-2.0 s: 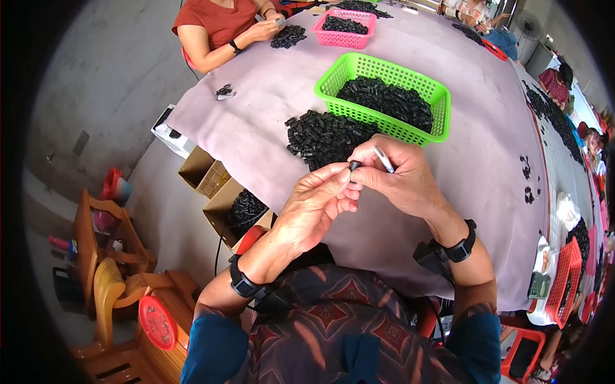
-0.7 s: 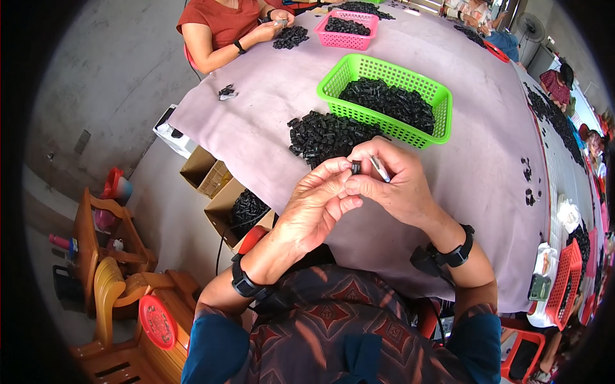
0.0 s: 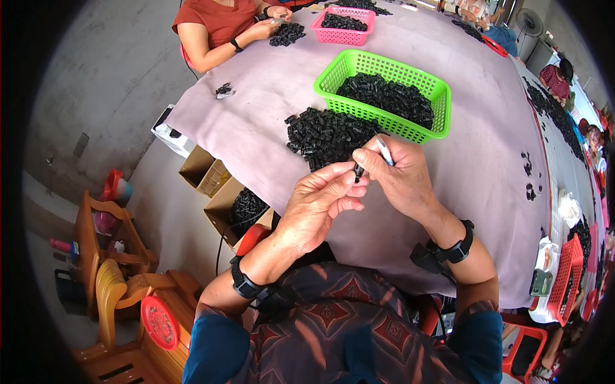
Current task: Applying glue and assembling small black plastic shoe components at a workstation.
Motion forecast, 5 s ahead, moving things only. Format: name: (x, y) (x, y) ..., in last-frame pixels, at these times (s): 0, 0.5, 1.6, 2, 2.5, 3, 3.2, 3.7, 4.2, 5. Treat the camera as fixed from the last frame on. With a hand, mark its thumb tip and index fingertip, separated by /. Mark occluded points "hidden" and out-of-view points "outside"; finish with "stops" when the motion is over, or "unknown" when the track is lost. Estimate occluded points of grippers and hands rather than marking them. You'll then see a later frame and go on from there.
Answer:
small white glue tube: (385, 151) (386, 154) (430, 108) (378, 148) (375, 153) (376, 163) (376, 160) (377, 162) (383, 155) (384, 164)
small black plastic shoe piece: hidden hidden (358, 166) (358, 166) (357, 161) (355, 167) (353, 166) (349, 162) (354, 171) (342, 157)
left hand: (346, 174)/(357, 166) (337, 165)/(351, 164) (329, 160)/(341, 158) (317, 153)/(329, 155) (327, 160)/(333, 156) (351, 177)/(356, 162) (348, 174)/(352, 162) (341, 166)/(348, 157) (344, 166)/(354, 168) (334, 161)/(342, 152)
right hand: (359, 153)/(362, 164) (360, 153)/(357, 156) (411, 107)/(418, 102) (371, 156)/(376, 143) (356, 168)/(360, 161) (365, 152)/(367, 174) (360, 152)/(361, 173) (348, 177)/(349, 158) (356, 159)/(355, 161) (353, 164)/(353, 156)

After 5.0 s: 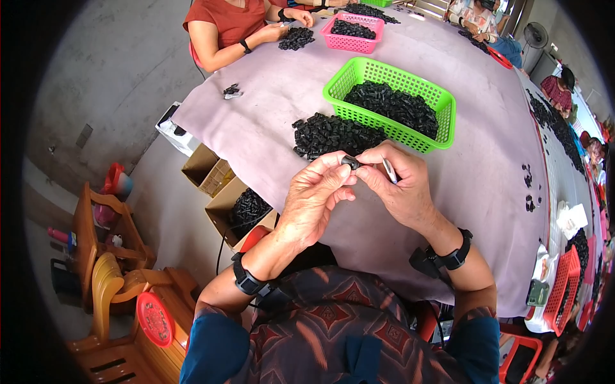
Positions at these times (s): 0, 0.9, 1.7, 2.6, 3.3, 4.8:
small white glue tube: (390, 171) (391, 160) (394, 158) (394, 163) (390, 165) (379, 160)
small black plastic shoe piece: (351, 162) (360, 180) (363, 174) (363, 175) (357, 172) hidden
left hand: (342, 166)/(350, 158) (352, 173)/(364, 177) (350, 173)/(360, 167) (348, 173)/(359, 170) (346, 170)/(359, 175) (347, 190)/(346, 180)

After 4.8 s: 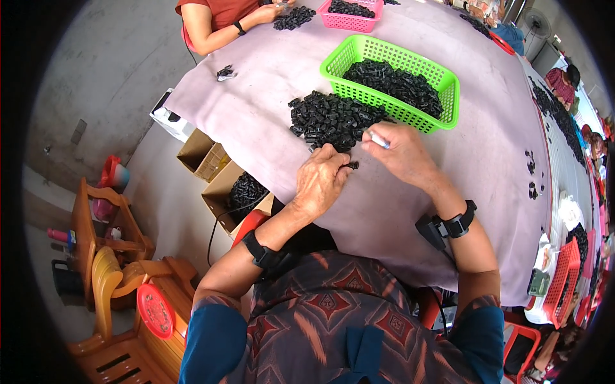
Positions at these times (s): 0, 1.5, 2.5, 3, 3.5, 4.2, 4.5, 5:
small white glue tube: (380, 140) (382, 144) (391, 148) (390, 152) (395, 145) stops
small black plastic shoe piece: (352, 165) (351, 145) (356, 159) (354, 153) (359, 163) (358, 150) (363, 144) (359, 153)
left hand: (347, 171)/(345, 161) (341, 145)/(347, 138) (345, 148)/(357, 156) (343, 143)/(362, 155) (348, 147)/(365, 159) (347, 152)/(360, 149) (347, 155)/(362, 148) (347, 152)/(363, 155)
right hand: (370, 145)/(374, 141) (354, 153)/(362, 154) (359, 154)/(361, 152) (357, 160)/(356, 146) (366, 148)/(364, 152) (360, 147)/(370, 148) (361, 153)/(378, 152) (369, 138)/(370, 145)

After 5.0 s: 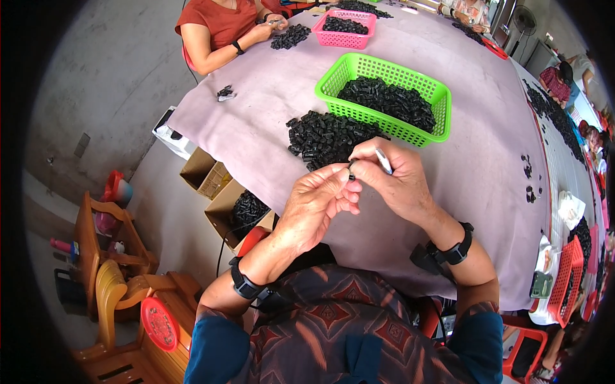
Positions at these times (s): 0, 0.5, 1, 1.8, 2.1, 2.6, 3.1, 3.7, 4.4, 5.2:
small white glue tube: (383, 161) (439, 109) (403, 126) hidden hidden (383, 161) (390, 158) (389, 161) (385, 159) (389, 155)
small black plastic shoe piece: hidden hidden (318, 167) hidden hidden (357, 161) (356, 166) (357, 163) (361, 174) (357, 171)
left hand: (340, 170)/(356, 172) (316, 169)/(312, 157) (322, 173)/(319, 160) (341, 150)/(349, 153) (339, 152)/(348, 154) (339, 162)/(345, 157) (343, 166)/(347, 161) (339, 166)/(349, 162) (351, 174)/(357, 167) (345, 168)/(359, 168)
right hand: (361, 157)/(362, 163) (424, 109)/(432, 108) (389, 126)/(400, 131) (348, 168)/(356, 159) (354, 165)/(355, 157) (351, 174)/(356, 157) (362, 158)/(359, 155) (357, 170)/(355, 159) (360, 155)/(374, 169) (359, 161)/(363, 161)

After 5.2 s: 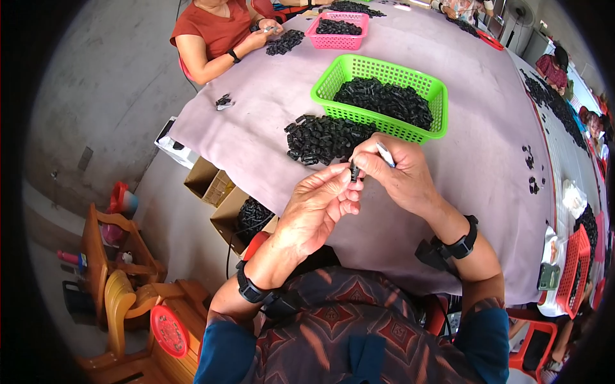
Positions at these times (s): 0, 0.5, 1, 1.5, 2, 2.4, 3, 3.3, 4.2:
small white glue tube: (385, 155) (435, 105) (400, 125) (384, 139) (384, 142) (387, 138) (367, 165) (375, 159) (381, 160)
left hand: (342, 170)/(356, 169) (350, 164)/(354, 160) (365, 176)/(371, 159) (362, 174)/(367, 161) (363, 169)/(367, 158) (355, 148)/(360, 139) (332, 160)/(338, 155) (330, 163)/(335, 159) (336, 169)/(342, 165)
right hand: (356, 163)/(360, 162) (419, 104)/(427, 101) (386, 124)/(399, 127) (372, 141)/(385, 144) (372, 143)/(386, 147) (375, 137)/(384, 138) (353, 169)/(355, 157) (351, 167)/(351, 153) (356, 158)/(348, 154)

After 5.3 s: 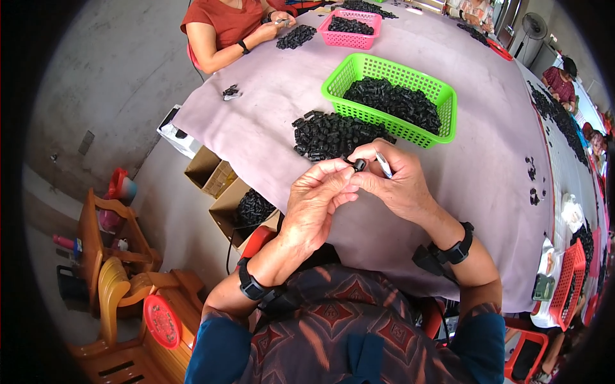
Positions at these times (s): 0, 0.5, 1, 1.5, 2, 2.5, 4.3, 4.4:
small white glue tube: (383, 165) (388, 159) (391, 162) (392, 160) (393, 161) (396, 157) (385, 155) (386, 153)
left hand: (343, 170)/(347, 165) (345, 171)/(350, 166) (347, 170)/(356, 164) (351, 170)/(362, 168) (347, 171)/(358, 164) (349, 173)/(360, 167) (346, 175)/(349, 168) (348, 176)/(351, 169)
right hand: (353, 178)/(356, 161) (361, 161)/(359, 163) (361, 169)/(357, 163) (365, 159)/(365, 166) (365, 159)/(371, 164) (368, 156)/(370, 163) (388, 164)/(388, 157) (386, 163)/(386, 155)

